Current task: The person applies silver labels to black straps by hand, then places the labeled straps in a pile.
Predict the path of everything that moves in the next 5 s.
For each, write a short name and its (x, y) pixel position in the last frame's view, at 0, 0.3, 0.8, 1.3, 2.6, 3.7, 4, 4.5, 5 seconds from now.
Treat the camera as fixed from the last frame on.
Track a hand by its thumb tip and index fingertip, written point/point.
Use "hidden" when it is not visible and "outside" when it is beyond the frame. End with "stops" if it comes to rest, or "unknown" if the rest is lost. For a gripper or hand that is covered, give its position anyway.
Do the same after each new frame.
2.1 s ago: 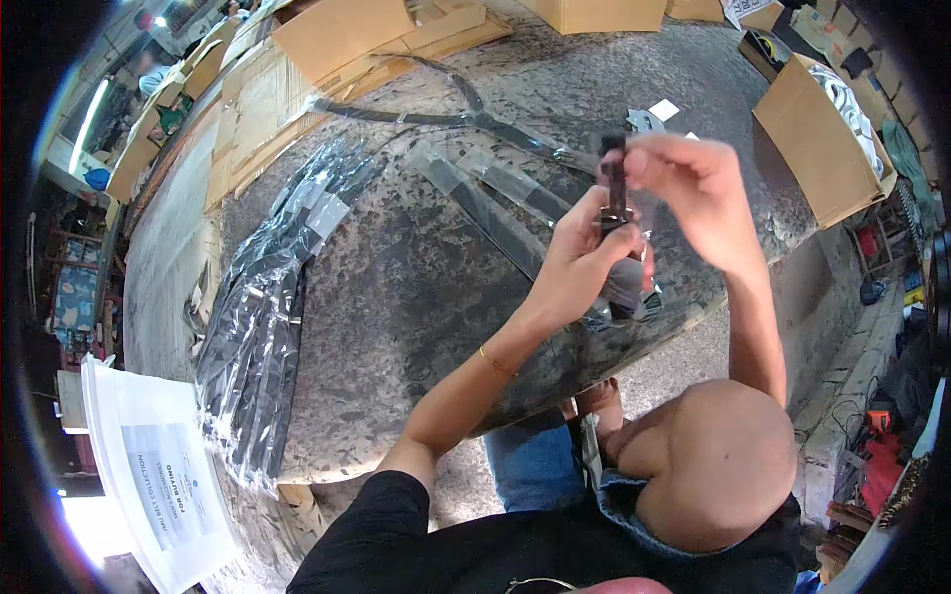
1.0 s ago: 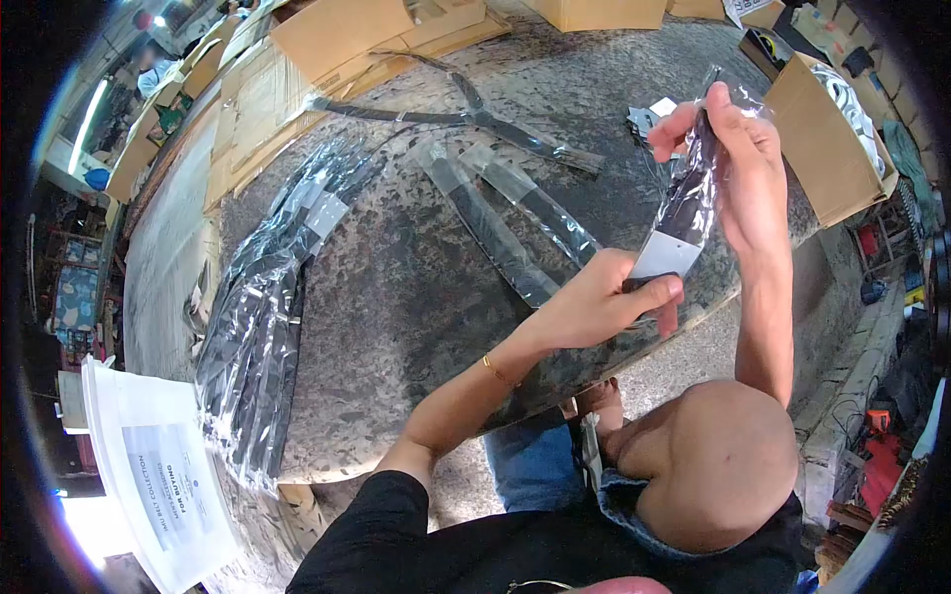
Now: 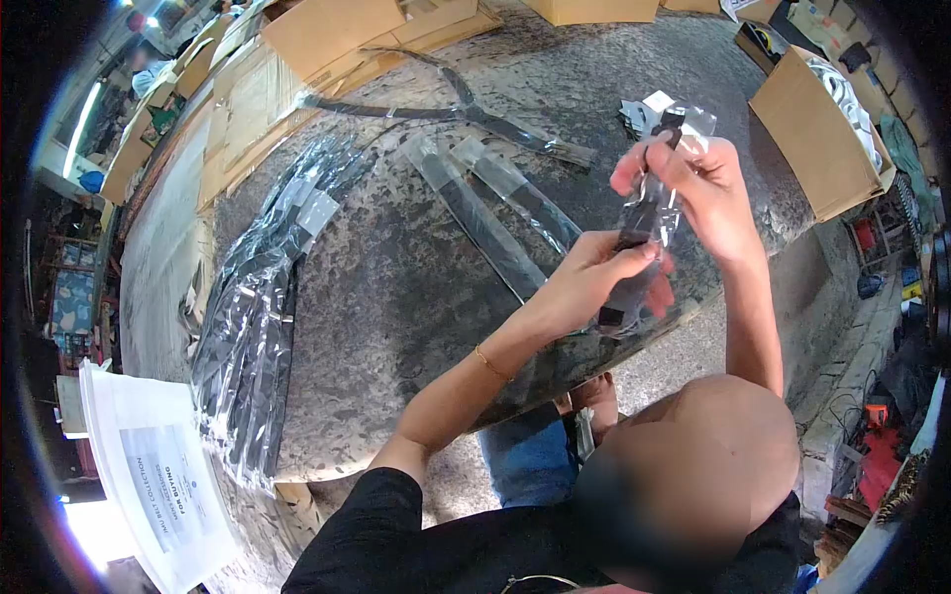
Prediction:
black strap in clear plastic sleeve: (621, 304) (624, 303) (652, 290) (588, 242) (277, 288) stops
black strap in clear plastic sleeve: (470, 113) (470, 113) (470, 113) (470, 113) (470, 113) (482, 185) (476, 200) (484, 211) (493, 224)
left hand: (653, 250)/(664, 273) (653, 273)/(666, 267) (602, 365)/(644, 345) (443, 327)/(438, 302) (523, 161)/(529, 142) (565, 260)/(560, 245) (524, 232)/(527, 230) (523, 239)/(521, 224) (539, 251)/(542, 228)
right hand: (654, 148)/(635, 174) (649, 154)/(624, 181) (863, 122)/(855, 123) (853, 145)/(838, 135) (616, 223)/(613, 220) (679, 95)/(680, 93) (651, 116)/(648, 114) (588, 165)/(588, 161) (585, 174)/(580, 178)

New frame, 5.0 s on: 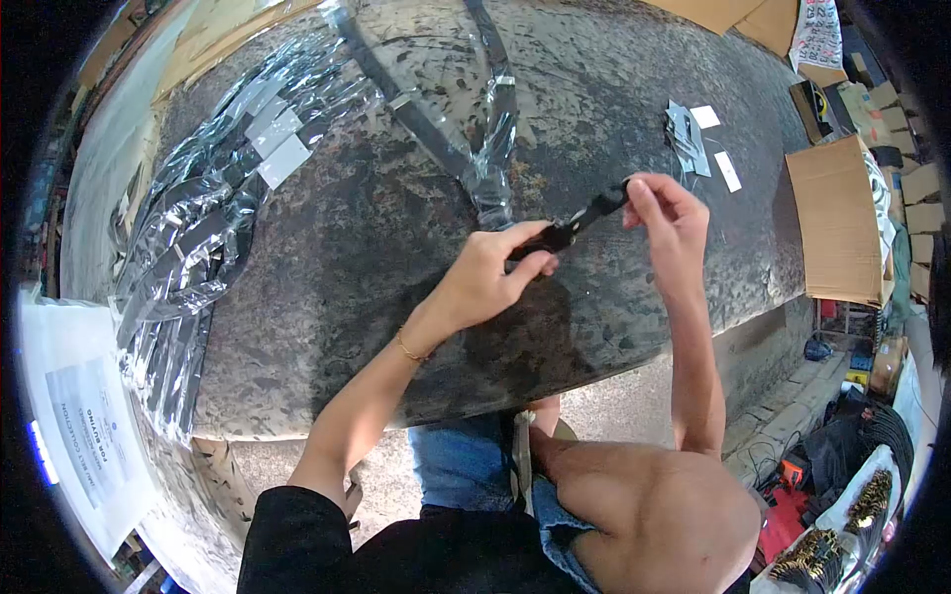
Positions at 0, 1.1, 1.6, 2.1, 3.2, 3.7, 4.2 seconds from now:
silver label with white back: (728, 171) (750, 156) (497, 318) (494, 307) (540, 257) (532, 272) (527, 269)
left hand: (542, 255)/(553, 226) (529, 232)/(531, 224) (522, 229)/(526, 208) (518, 225)/(520, 205) (525, 240)/(533, 228) stops
right hand: (633, 185)/(623, 185) (840, 177)/(835, 165) (560, 240)/(565, 229) (547, 235)/(553, 223) (597, 239)/(586, 231) (551, 250)/(552, 236) (549, 254)/(553, 239)

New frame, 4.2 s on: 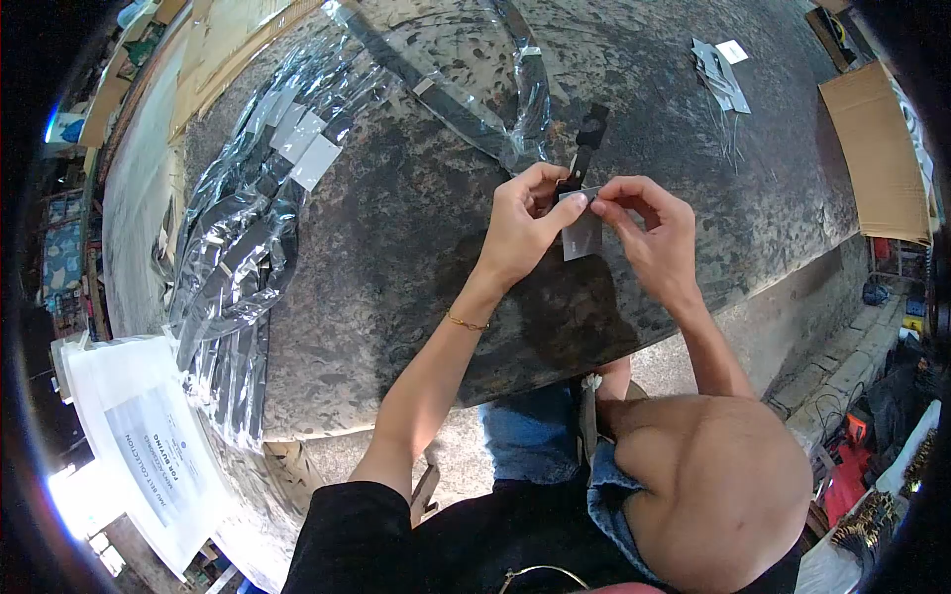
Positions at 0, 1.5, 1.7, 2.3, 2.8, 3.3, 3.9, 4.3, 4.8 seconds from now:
silver label with white back: (581, 229) (587, 234) (588, 234) (587, 232) (588, 236) (592, 241) (592, 237) (600, 243) (600, 246)
left hand: (579, 200)/(573, 183) (581, 199)/(581, 181) (579, 197)/(579, 182) (583, 205)/(582, 187) (579, 201)/(577, 187) (601, 220)/(588, 194) (597, 221)/(586, 192) stops
right hand: (601, 210)/(602, 194) (610, 210)/(608, 191) (609, 211)/(607, 191) (617, 204)/(619, 186) (613, 210)/(609, 191) (618, 210)/(621, 181) (623, 207)/(621, 185) (625, 210)/(623, 184) (631, 234)/(618, 208)

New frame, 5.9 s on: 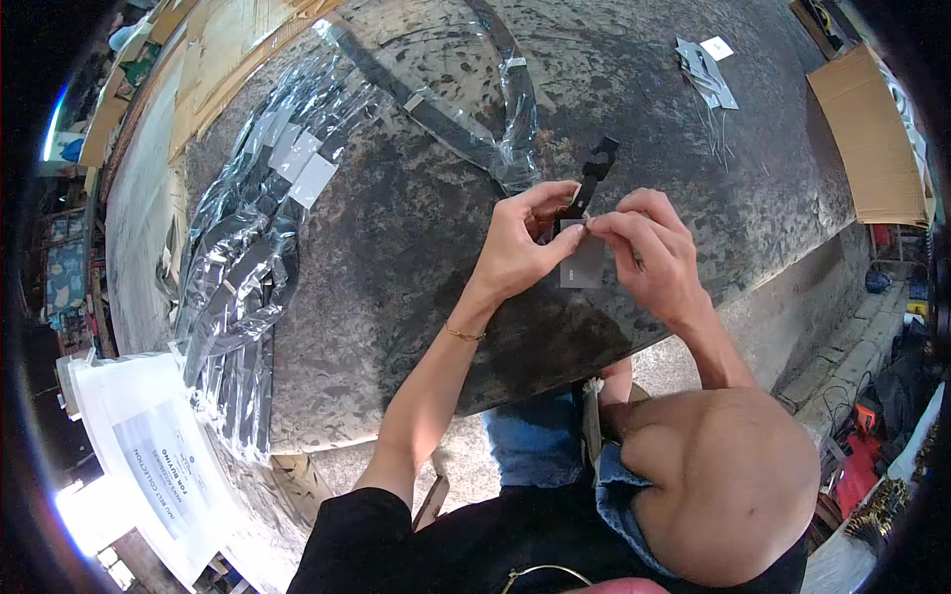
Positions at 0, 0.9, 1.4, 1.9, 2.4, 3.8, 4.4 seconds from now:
silver label with white back: (582, 255) (605, 236) (622, 176) (619, 167) (626, 164) (595, 206) (585, 213)
left hand: (579, 229)/(575, 189) (584, 235)/(574, 185) (585, 241)/(577, 215) (571, 218)/(565, 201) (563, 202)/(570, 205) (590, 241)/(580, 204) (590, 242)/(582, 201)
right hand: (606, 234)/(606, 221) (617, 238)/(616, 181) (655, 166)/(660, 163) (656, 164)/(658, 162) (661, 163)/(663, 163) (625, 197)/(630, 192) (613, 210)/(623, 203)

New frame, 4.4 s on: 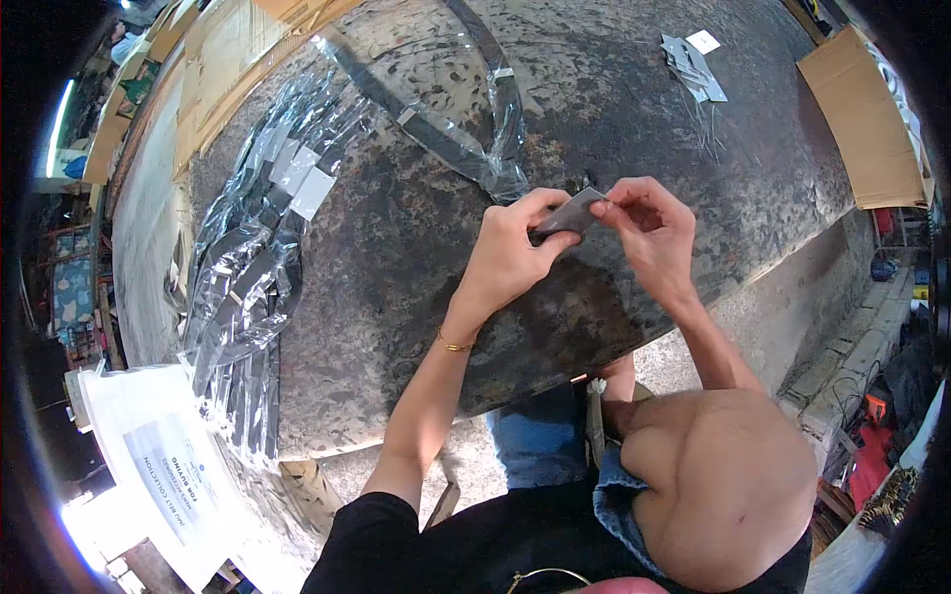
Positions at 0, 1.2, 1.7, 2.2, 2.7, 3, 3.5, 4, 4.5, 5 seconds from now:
black strap in clear plastic sleeve: (505, 181) (522, 234) (527, 239) (536, 239) (536, 238) (543, 243) (539, 252) (549, 258) (564, 262) (577, 254)
silver label with white back: (572, 212) (623, 188) (623, 190) (629, 188) (609, 195) (610, 200) (596, 214) (599, 233) (621, 240) (683, 187)
left hand: (578, 240)/(568, 201) (568, 243)/(553, 228) (565, 225)/(560, 214) (566, 226)/(565, 219) (569, 222)/(566, 215) (583, 248)/(576, 213) (583, 244)/(581, 228) (589, 248)/(584, 235) (597, 251)/(596, 230) (596, 273)/(584, 244)
right hand: (599, 209)/(609, 200) (647, 183)/(658, 179) (651, 184)/(659, 177) (661, 176)/(665, 175) (636, 199)/(640, 179) (633, 201)/(639, 177) (632, 196)/(627, 186) (628, 220)/(623, 205) (644, 248)/(644, 214) (718, 187)/(718, 172)

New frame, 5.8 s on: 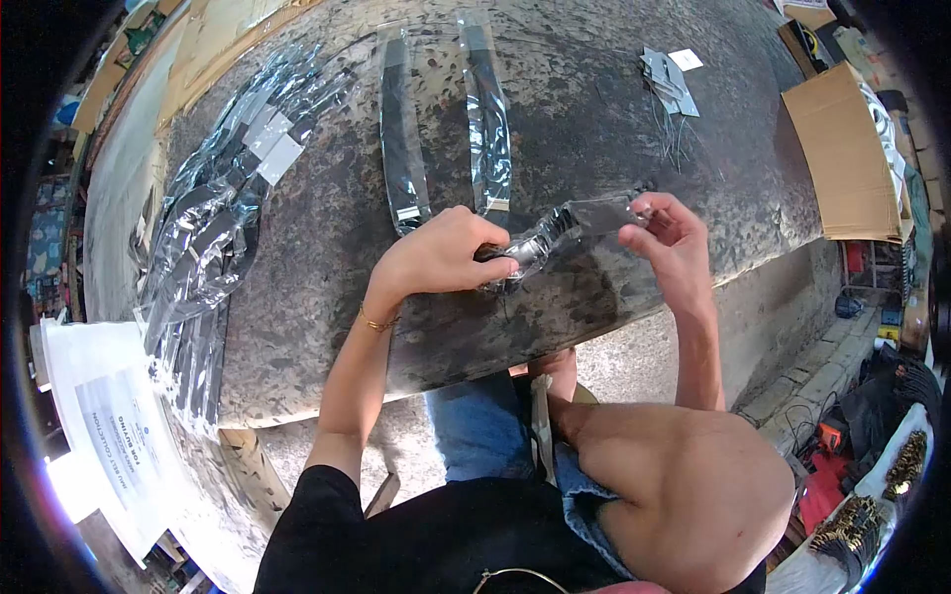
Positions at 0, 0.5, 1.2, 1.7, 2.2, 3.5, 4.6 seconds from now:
black strap in clear plastic sleeve: (508, 264) (529, 278) (538, 280) (533, 280) (532, 298) stops
silver label with white back: (605, 214) (644, 214) (630, 220) (640, 215) (602, 255) (598, 266) (596, 267)
left hand: (510, 271)/(489, 259) (604, 228)/(599, 218) (612, 256)/(606, 248) (605, 226)/(603, 222) (616, 234)/(614, 226) (623, 230)/(610, 225) (624, 230)/(614, 224)
right hand: (632, 219)/(635, 199) (684, 206)/(679, 195) (652, 222)/(659, 200) (681, 205)/(675, 197) (635, 252)/(635, 227) (632, 254)/(630, 233) (648, 236)/(655, 226)

